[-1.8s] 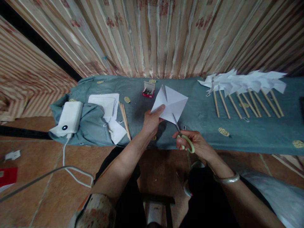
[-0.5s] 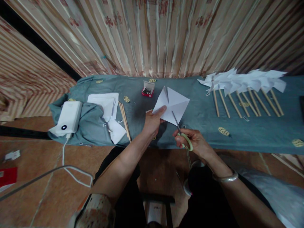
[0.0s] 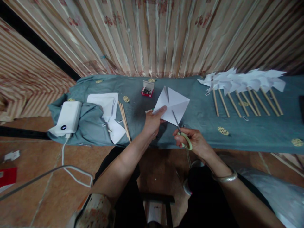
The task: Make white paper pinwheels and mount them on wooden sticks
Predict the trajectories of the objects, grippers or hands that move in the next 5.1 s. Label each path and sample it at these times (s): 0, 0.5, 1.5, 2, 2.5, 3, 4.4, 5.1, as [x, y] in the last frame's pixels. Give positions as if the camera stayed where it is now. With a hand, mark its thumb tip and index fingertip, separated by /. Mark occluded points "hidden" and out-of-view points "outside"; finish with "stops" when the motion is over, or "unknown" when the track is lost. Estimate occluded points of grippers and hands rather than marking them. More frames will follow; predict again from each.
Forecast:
white paper square with diagonal slits: [171, 105] [171, 105] [171, 106] [171, 106] [167, 105] [180, 118] [185, 124] [189, 118]
green-handled scissors: [180, 132] [180, 131] [180, 131] [179, 132] [197, 126] [206, 116] [210, 117] [215, 113]
left hand: [169, 106]/[166, 109] [169, 106]/[166, 109] [169, 107]/[167, 109] [168, 106]/[166, 108] [164, 104]/[161, 105] [178, 118]/[174, 115] [176, 125]/[174, 125] [169, 117]/[169, 118]
right hand: [173, 137]/[175, 138] [173, 137]/[175, 138] [172, 135]/[175, 139] [172, 136]/[174, 139] [191, 129]/[188, 131] [190, 121]/[194, 118] [192, 123]/[198, 118] [199, 117]/[205, 113]

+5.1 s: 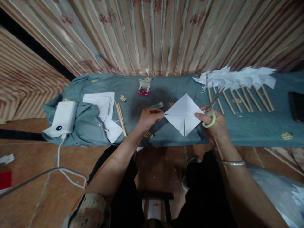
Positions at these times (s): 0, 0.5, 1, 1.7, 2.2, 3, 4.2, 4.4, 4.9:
white paper square with diagonal slits: [184, 115] [185, 104] [172, 101] [160, 98] [164, 102] [165, 103] [165, 103] stops
green-handled scissors: [209, 110] [210, 107] [187, 110] [176, 129] stops
left hand: [165, 115]/[165, 116] [175, 113]/[175, 115] [173, 111]/[170, 110] [160, 105]/[157, 103] [163, 109]/[160, 105] [163, 110]/[160, 107] [164, 111]/[161, 107] [163, 111]/[161, 107] [165, 112]/[162, 110]
right hand: [194, 114]/[199, 110] [193, 109]/[200, 108] [174, 113]/[178, 113] [172, 134]/[170, 138] [172, 131]/[170, 137] [171, 132]/[170, 137] stops

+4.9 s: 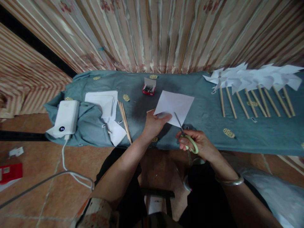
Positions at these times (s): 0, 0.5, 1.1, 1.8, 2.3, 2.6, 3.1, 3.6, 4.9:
white paper square with diagonal slits: [174, 108] [174, 109] [175, 109] [174, 109] [174, 109] [174, 110] [175, 112] [177, 117] [176, 129]
green-handled scissors: [183, 134] [183, 133] [183, 133] [183, 132] [183, 134] [185, 139] [205, 134] [206, 123] [207, 122]
left hand: [172, 116]/[169, 113] [172, 116]/[169, 114] [172, 117]/[169, 114] [172, 116]/[169, 114] [172, 116]/[170, 114] [173, 117]/[170, 113] [172, 118]/[168, 113] [174, 123]/[172, 107] [172, 136]/[174, 127]
right hand: [177, 140]/[177, 142] [177, 141]/[177, 141] [176, 141]/[177, 141] [175, 141]/[177, 140] [175, 140]/[177, 141] [176, 143]/[178, 143] [198, 137]/[204, 131] [204, 125]/[207, 119] [180, 128]/[177, 120]

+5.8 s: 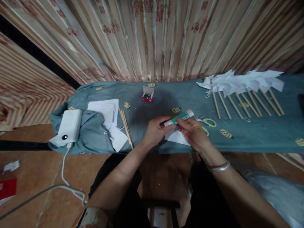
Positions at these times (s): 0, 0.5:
green and white glue stick: [180, 118] [196, 118]
white glue stick cap: [168, 124] [156, 118]
left hand: [177, 126]/[176, 120] [156, 120]/[160, 114]
right hand: [178, 119]/[177, 122] [195, 116]/[192, 121]

